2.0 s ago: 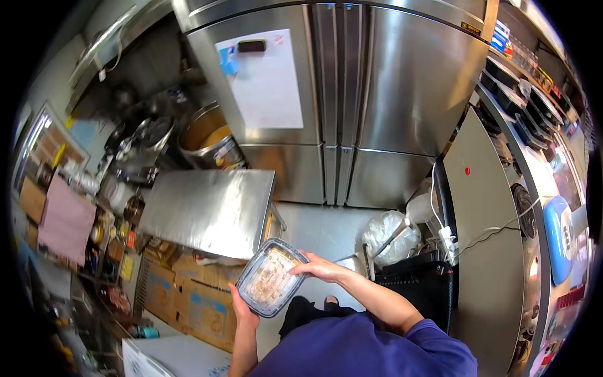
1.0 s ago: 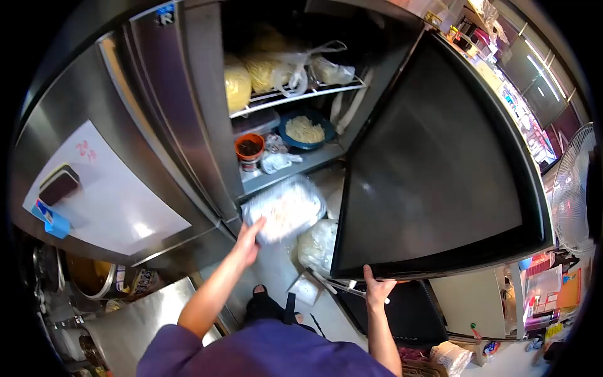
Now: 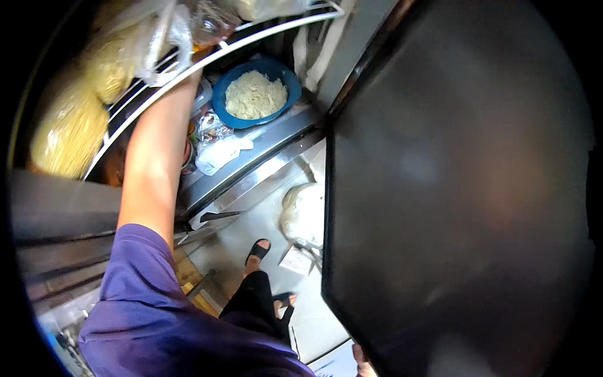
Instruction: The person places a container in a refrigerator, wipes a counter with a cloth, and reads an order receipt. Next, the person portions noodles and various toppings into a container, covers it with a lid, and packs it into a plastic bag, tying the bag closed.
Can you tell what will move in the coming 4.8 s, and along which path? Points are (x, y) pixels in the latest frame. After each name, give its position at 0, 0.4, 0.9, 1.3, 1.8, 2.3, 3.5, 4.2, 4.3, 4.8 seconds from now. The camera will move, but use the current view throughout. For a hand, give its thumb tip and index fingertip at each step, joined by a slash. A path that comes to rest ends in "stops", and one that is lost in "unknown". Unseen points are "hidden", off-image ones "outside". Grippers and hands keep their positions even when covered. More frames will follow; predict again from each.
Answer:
stainless steel refrigerator door: (452, 193) outside outside hidden hidden hidden hidden hidden hidden hidden
gray cloth: hidden hidden (490, 319) (490, 319) (490, 319) (493, 303) (491, 309) hidden hidden hidden
left hand: (205, 22)/(214, 21) (254, 273)/(260, 271) (308, 360)/(304, 359) (412, 359)/(413, 353) (467, 347)/(466, 344) (475, 297)/(473, 293) (501, 248)/(498, 245) (500, 238)/(498, 235) (494, 239)/(492, 234) (494, 246)/(491, 246)
right hand: (341, 335)/(355, 322) outside/(309, 360) outside outside (465, 352)/(465, 352) (494, 298)/(496, 301) (492, 308)/(494, 309) (511, 236)/(512, 235) (512, 224)/(512, 223) (529, 249)/(529, 243)

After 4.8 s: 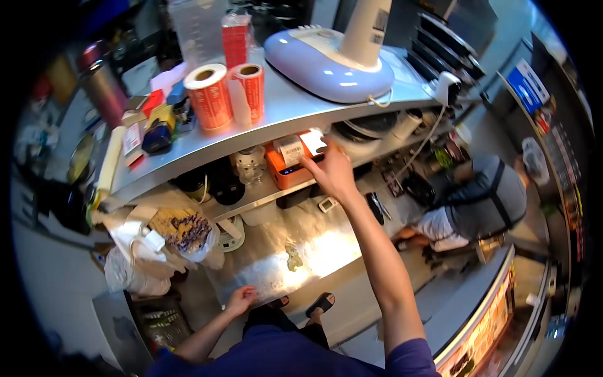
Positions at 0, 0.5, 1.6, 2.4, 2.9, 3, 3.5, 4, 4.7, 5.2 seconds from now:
long paper order receipt: (292, 153) (317, 183) (447, 294) (501, 324) (510, 328) (512, 326) (514, 330) (507, 329) (523, 313) (521, 316)
left hand: (257, 292)/(258, 289) (285, 311)/(280, 304) (437, 317)/(445, 305) (496, 334)/(495, 330) (510, 330)/(505, 333) (514, 328)/(509, 332) (517, 333)/(518, 333) (501, 312)/(503, 317) (529, 308)/(524, 313) (524, 302)/(517, 308)
right hand: (304, 162)/(322, 145) (330, 195)/(321, 164) (478, 277)/(476, 271) (521, 321)/(519, 320) (524, 330)/(523, 330) (525, 329)/(524, 329) (521, 329)/(522, 330) (526, 332)/(528, 332) (523, 327)/(522, 328) (500, 327)/(498, 329)

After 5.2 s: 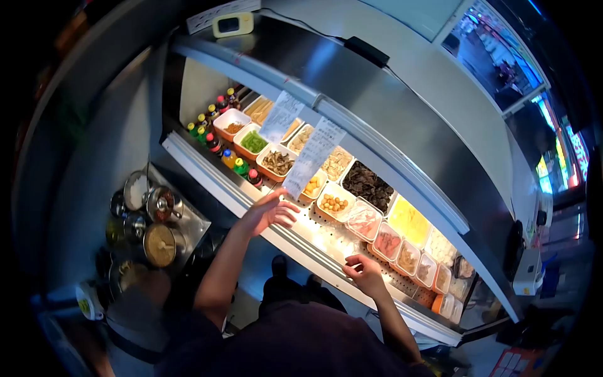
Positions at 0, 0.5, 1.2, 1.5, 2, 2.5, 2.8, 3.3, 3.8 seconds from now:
left hand: (277, 196)/(293, 193) (271, 372)/(268, 371) outside outside outside outside outside outside outside
right hand: (344, 269)/(348, 263) (291, 341)/(290, 332) outside outside outside outside outside outside outside

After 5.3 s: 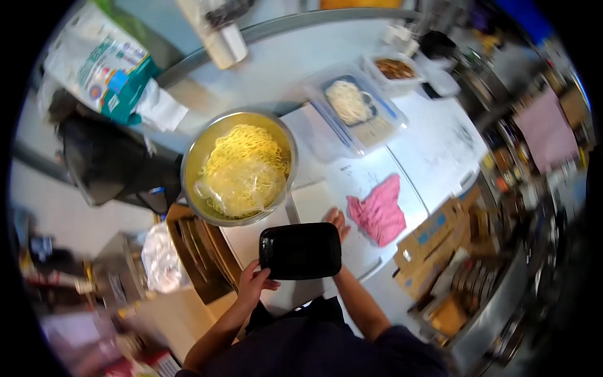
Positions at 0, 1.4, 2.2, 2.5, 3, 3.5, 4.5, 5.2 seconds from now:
black rectangular takeout container: (300, 251) (312, 220) stops
clear plastic bag: (240, 184) (247, 176) (253, 165) (239, 134) (214, 66) hidden (327, 212) (323, 215)
portion of yellow noodles: hidden hidden hidden (250, 140) (229, 109) (182, 31) (313, 209) (314, 209)
left hand: (269, 269)/(269, 262) (225, 234)/(213, 229) (295, 306)/(285, 303) (308, 341)/(301, 338) (287, 329)/(278, 323) (296, 321)/(288, 314) (309, 317)/(299, 311) (306, 314)/(296, 307)
right hand: (315, 225)/(337, 209) (243, 175)/(237, 164) (246, 163)/(235, 151) (228, 137)/(218, 130) (200, 54)/(176, 54) unknown

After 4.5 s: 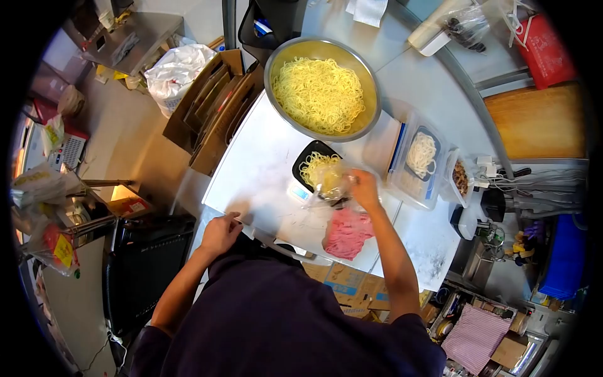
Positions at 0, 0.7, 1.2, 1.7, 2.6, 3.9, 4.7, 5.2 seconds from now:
black rectangular takeout container: (320, 172) (320, 172) (320, 172) (320, 172) (320, 172) (320, 172) (325, 177) (220, 181)
clear plastic bag: (341, 183) (334, 181) (399, 195) (518, 197) (338, 118) (500, 101) (355, 106) (338, 108)
portion of yellow noodles: (320, 172) (320, 173) (326, 175) (323, 175) (323, 175) (323, 175) (323, 176) (222, 181)
left hand: (241, 227)/(238, 215) (241, 223)/(239, 210) (236, 217)/(234, 205) (236, 217)/(234, 206) (236, 203)/(237, 192) (239, 224)/(237, 216) (298, 165)/(296, 157) (185, 197)/(182, 190)
right hand: (348, 180)/(347, 172) (343, 177)/(341, 167) (393, 180)/(392, 171) (528, 165)/(528, 150) (349, 105)/(348, 101) (507, 95)/(505, 80) (370, 105)/(370, 99) (314, 175)/(316, 170)

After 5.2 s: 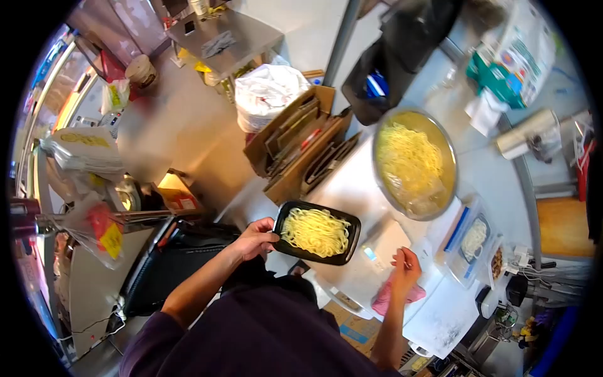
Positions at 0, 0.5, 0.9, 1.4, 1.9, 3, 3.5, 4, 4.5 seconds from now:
black rectangular takeout container: (317, 233) (199, 142) (154, 121) (122, 100) (75, 121) hidden hidden hidden hidden
portion of yellow noodles: (316, 232) (194, 144) (152, 126) (121, 104) (75, 121) hidden hidden hidden hidden
clear plastic topping cover: hidden hidden hidden hidden hidden (46, 159) (36, 159) (35, 161) (31, 165)
left hand: (278, 238)/(277, 230) (159, 170)/(153, 168) (130, 146)/(133, 143) (114, 114)/(114, 118) (71, 120)/(70, 126) unknown
right hand: (399, 251)/(401, 246) (231, 137)/(228, 134) (156, 81)/(155, 94) (108, 86)/(112, 90) (83, 96)/(87, 99) (44, 157)/(46, 151) (35, 155)/(35, 155) (34, 156)/(35, 157) (30, 164)/(30, 162)

